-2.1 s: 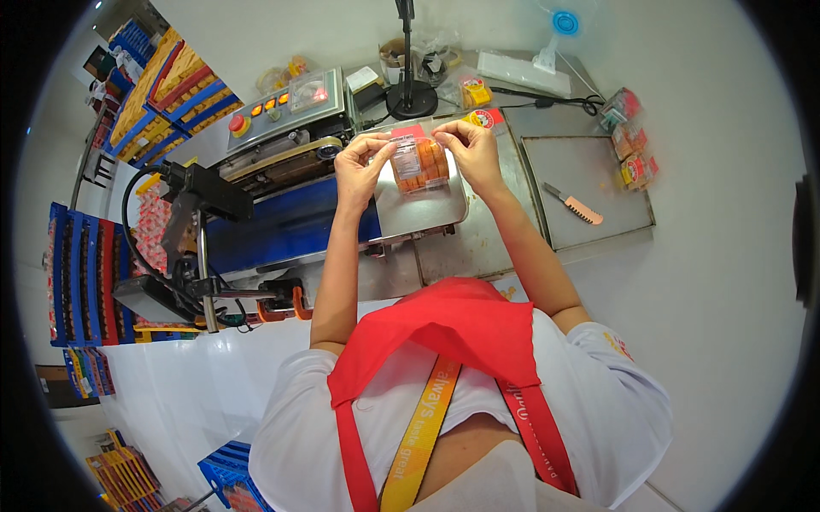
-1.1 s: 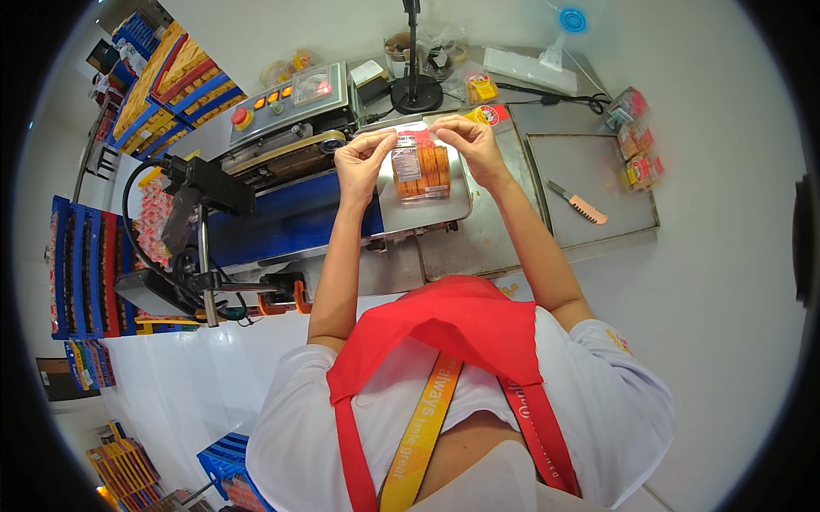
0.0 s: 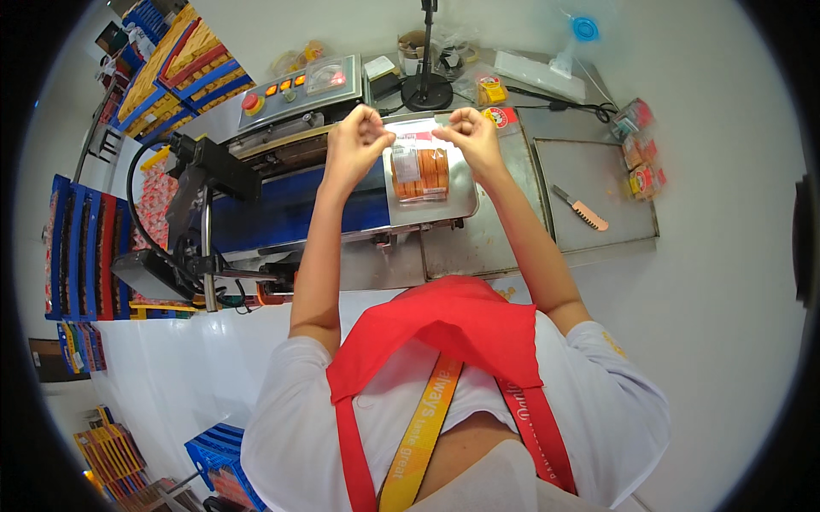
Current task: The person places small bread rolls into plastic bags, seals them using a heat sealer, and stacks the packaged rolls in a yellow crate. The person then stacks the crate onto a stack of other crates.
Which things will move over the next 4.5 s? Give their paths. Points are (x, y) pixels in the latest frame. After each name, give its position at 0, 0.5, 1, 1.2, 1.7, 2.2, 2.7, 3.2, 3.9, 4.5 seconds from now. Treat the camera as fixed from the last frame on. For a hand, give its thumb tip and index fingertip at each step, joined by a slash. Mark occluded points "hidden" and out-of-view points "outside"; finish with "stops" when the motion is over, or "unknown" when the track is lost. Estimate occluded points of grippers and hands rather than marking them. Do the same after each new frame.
clear bag of bread rolls with red and yellow label: (419, 170) (408, 158) (385, 162) (351, 172) (361, 157) (355, 155) (320, 175) stops
clear bag of bread rolls with red and yellow label: (644, 182) (644, 182) (644, 182) (644, 182) (644, 182) (641, 179) (552, 122) (533, 91) (517, 82) (502, 119)
left hand: (391, 136)/(378, 127) (384, 125)/(386, 122) (378, 149)/(376, 134) (374, 181)/(360, 155) (358, 194)/(349, 162) (376, 196)/(366, 164) (545, 149)/(539, 96) (519, 119)/(498, 45) (505, 65)/(512, 69) (474, 81)/(498, 98)
right hand: (435, 131)/(448, 120) (421, 124)/(426, 119) (386, 143)/(393, 127) (366, 148)/(375, 131) (397, 143)/(398, 120) (645, 179)/(650, 169) (581, 101)/(572, 107) (553, 113)/(527, 103) (529, 101)/(526, 101) (517, 75)/(528, 86)

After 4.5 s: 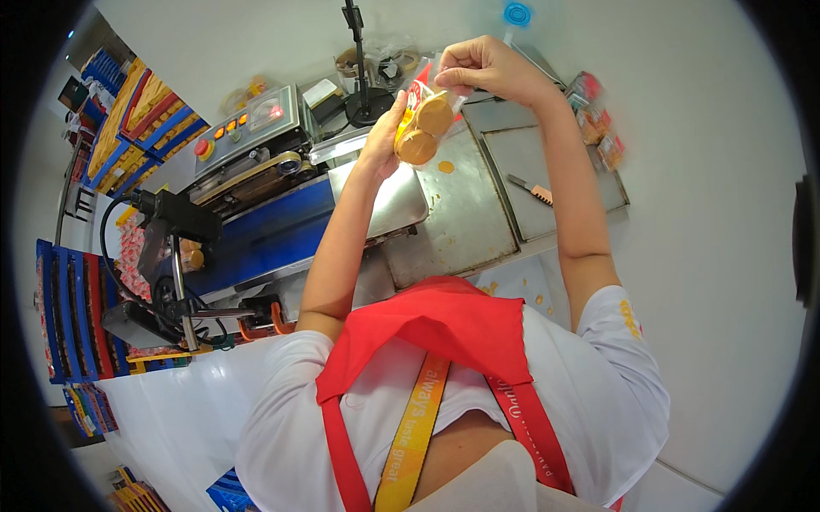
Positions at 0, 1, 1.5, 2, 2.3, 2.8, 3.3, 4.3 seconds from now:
clear bag of bread rolls with red and yellow label: (424, 122) (377, 158) (382, 162) (383, 164) (384, 167) (385, 171) (379, 172) (337, 195)
left hand: (401, 90)/(430, 101) (359, 157)/(341, 138) (350, 153)/(347, 146) (352, 153)/(350, 154) (353, 152)/(352, 152) (346, 155)/(329, 150) (338, 147)/(331, 142) (318, 209)/(304, 188)
right hand: (434, 76)/(449, 84) (385, 156)/(394, 117) (395, 139)/(394, 137) (394, 145)/(395, 142) (392, 145)/(391, 143) (394, 142)/(399, 131) (373, 137)/(380, 131) (302, 172)/(318, 160)

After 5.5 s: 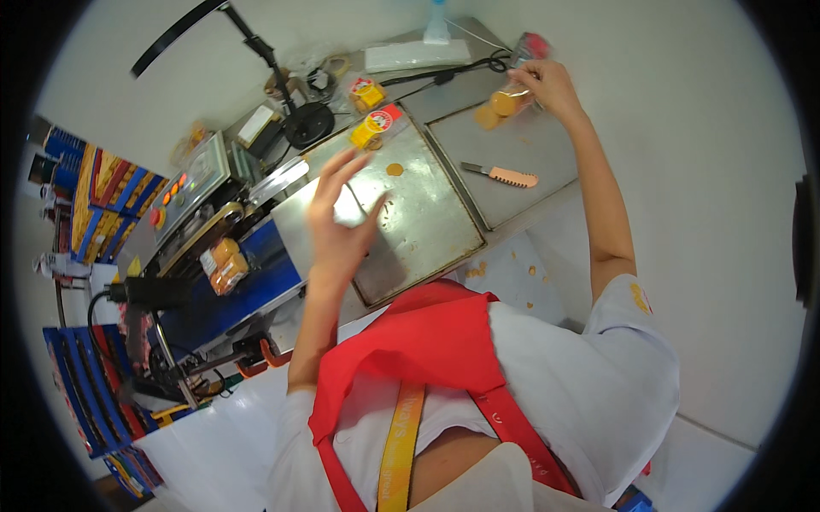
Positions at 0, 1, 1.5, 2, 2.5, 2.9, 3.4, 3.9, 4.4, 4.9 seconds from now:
clear bag of bread rolls with red and yellow label: (505, 102) (264, 203) (270, 220) (262, 238) (254, 250) (250, 252) (265, 228) (262, 229) (217, 273) (214, 252)
left hand: (373, 195)/(358, 158) (283, 188)/(259, 165) (275, 191)/(272, 186) (269, 189)/(269, 186) (270, 194)/(270, 188) (269, 192)/(268, 190) (271, 185)/(261, 182) (275, 184)/(275, 178) (275, 244)/(251, 220) (282, 255)/(266, 235)
right hand: (512, 74)/(517, 82) (310, 178)/(319, 122) (311, 162)/(313, 154) (307, 164)/(309, 165) (307, 169)/(304, 167) (308, 167)/(307, 164) (304, 161)/(309, 149) (302, 171)/(304, 167) (258, 217)/(261, 199) (341, 137)/(334, 120)

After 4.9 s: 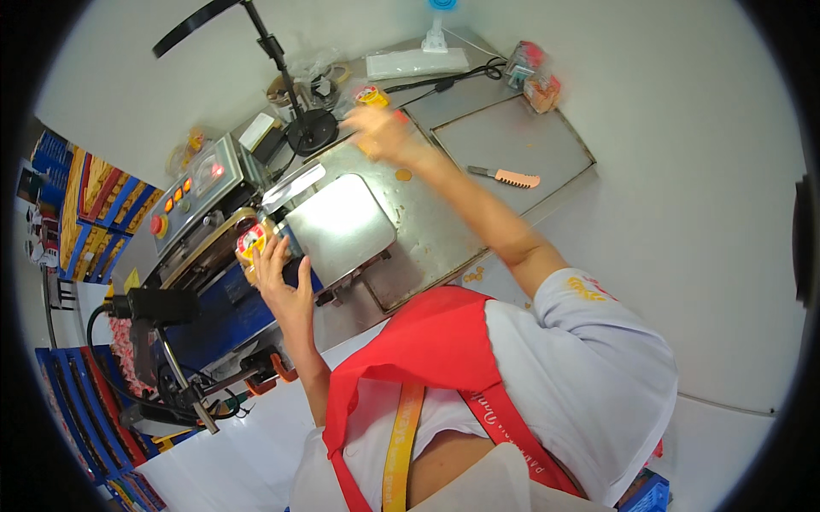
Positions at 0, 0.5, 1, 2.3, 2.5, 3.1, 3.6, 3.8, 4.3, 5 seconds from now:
clear bag of bread rolls with red and yellow label: (255, 250) (158, 383) (158, 383) (158, 383) (158, 383) (158, 383) hidden hidden hidden hidden
clear bag of bread rolls with red and yellow label: (542, 92) (536, 101) (397, 132) (332, 200) (332, 200) (335, 207) (341, 206) (344, 207) stops
left hand: (303, 260)/(286, 239) (365, 242)/(355, 219) (393, 130)/(366, 99) (302, 192)/(301, 186) (305, 197)/(304, 194) (307, 197)/(303, 199) (282, 181)/(277, 184) (306, 189)/(302, 195) (304, 197)/(307, 192) (310, 196)/(310, 187)
right hand: (358, 141)/(352, 123) (528, 90)/(530, 85) (400, 70)/(395, 76) (345, 161)/(342, 158) (346, 165)/(344, 165) (344, 169)/(342, 164) (330, 163)/(337, 150) (337, 163)/(346, 150) (342, 166)/(351, 154) (348, 166)/(359, 154)

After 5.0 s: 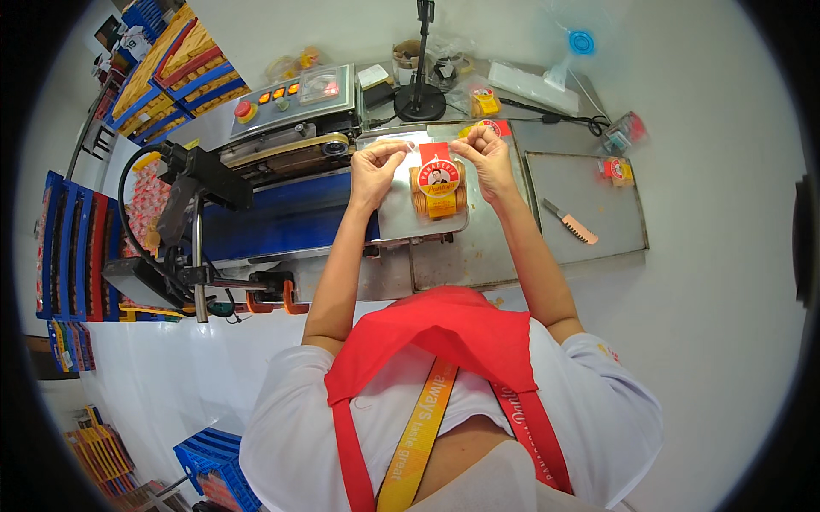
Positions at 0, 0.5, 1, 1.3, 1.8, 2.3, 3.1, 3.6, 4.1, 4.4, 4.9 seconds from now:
clear bag of bread rolls with red and yellow label: (437, 182) (420, 188) (401, 166) (393, 176) (354, 184) (349, 173) (223, 246) stops
clear bag of bread rolls with red and yellow label: (616, 172) (616, 172) (616, 172) (616, 172) (616, 172) (616, 172) (499, 137) (425, 132) (397, 131) (390, 129) (382, 128)
left hand: (407, 153)/(410, 146) (394, 148)/(383, 142) (381, 140)/(381, 133) (375, 143)/(379, 137) (351, 206)/(342, 180) (349, 234)/(338, 190) (517, 167)/(499, 123) (390, 126)/(422, 121) (363, 126)/(394, 115) (360, 126)/(386, 113) (354, 130)/(373, 112)
right hand: (454, 144)/(467, 138) (436, 146)/(449, 138) (418, 135)/(420, 130) (387, 151)/(387, 138) (342, 154)/(356, 151) (587, 163)/(589, 162) (529, 120)/(529, 126) (486, 130)/(500, 108) (434, 145)/(454, 108) (432, 155)/(436, 123) (430, 156)/(441, 129)

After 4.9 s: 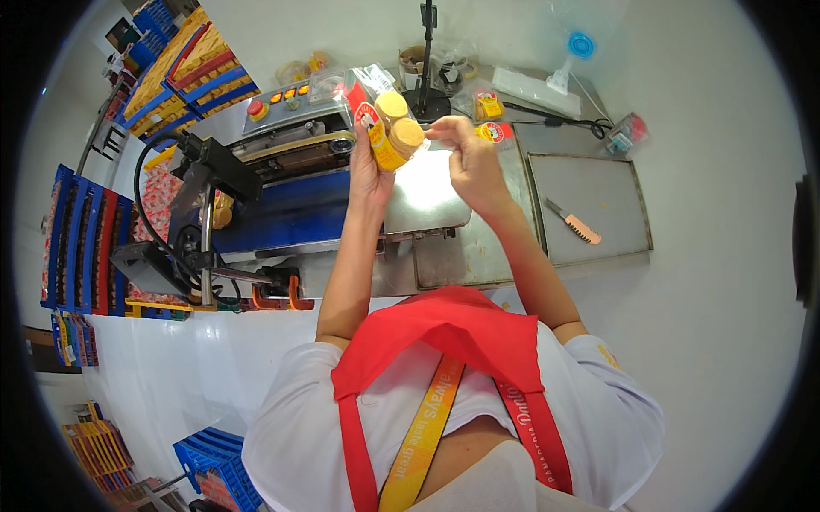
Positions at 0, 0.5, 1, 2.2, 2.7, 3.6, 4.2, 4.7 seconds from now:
clear bag of bread rolls with red and yellow label: (386, 124) (418, 144) (419, 152) (413, 163) (403, 174) (339, 188) stops
left hand: (359, 126)/(377, 110) (411, 152)/(392, 137) (398, 144)/(397, 141) (390, 138)/(390, 133) (383, 173)/(376, 150) (371, 390)/(369, 381) (292, 424)/(293, 421) (242, 407)/(245, 405)
right hand: (430, 149)/(440, 124) (436, 157)/(446, 139) (440, 137)/(440, 136) (422, 131)/(424, 131) (384, 150)/(386, 137) (273, 299)/(261, 292) (216, 408)/(211, 403) (171, 271)/(171, 262)

